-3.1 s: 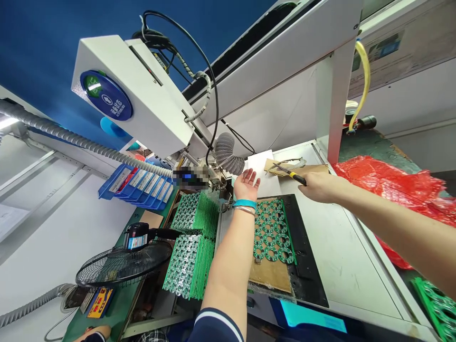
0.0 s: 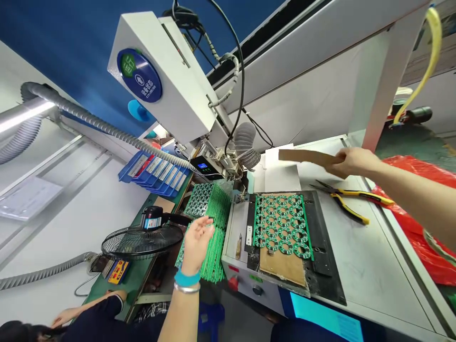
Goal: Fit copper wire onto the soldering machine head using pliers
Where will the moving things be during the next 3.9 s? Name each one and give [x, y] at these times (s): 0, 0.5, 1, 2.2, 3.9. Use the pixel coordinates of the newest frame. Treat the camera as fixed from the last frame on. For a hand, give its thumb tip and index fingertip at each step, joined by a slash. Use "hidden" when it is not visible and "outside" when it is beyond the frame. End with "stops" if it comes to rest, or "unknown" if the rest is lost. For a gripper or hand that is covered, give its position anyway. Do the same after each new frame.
brown cardboard strip: [311, 158] [264, 143] [259, 169] [257, 172] [256, 167]
left hand: [212, 224]/[207, 216] [229, 163]/[228, 161] [239, 158]/[242, 160] [238, 160]/[240, 161] [229, 161]/[230, 165]
right hand: [328, 163]/[336, 155] [267, 162]/[275, 159] [252, 161]/[255, 161] [251, 164]/[254, 168] [254, 168]/[252, 165]

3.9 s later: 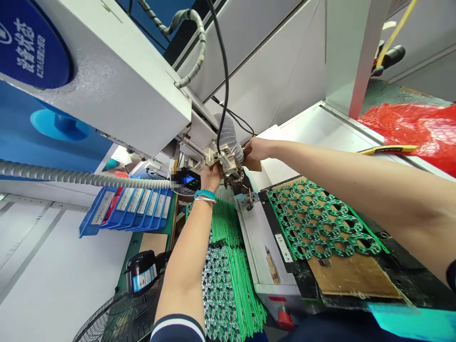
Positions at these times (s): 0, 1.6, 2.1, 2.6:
left hand: [217, 164]/[220, 169] [247, 167]/[226, 160] [244, 166]/[228, 162] unknown
right hand: [249, 162]/[245, 161] [238, 163]/[241, 163] [243, 152]/[236, 152] [238, 149]/[238, 155]

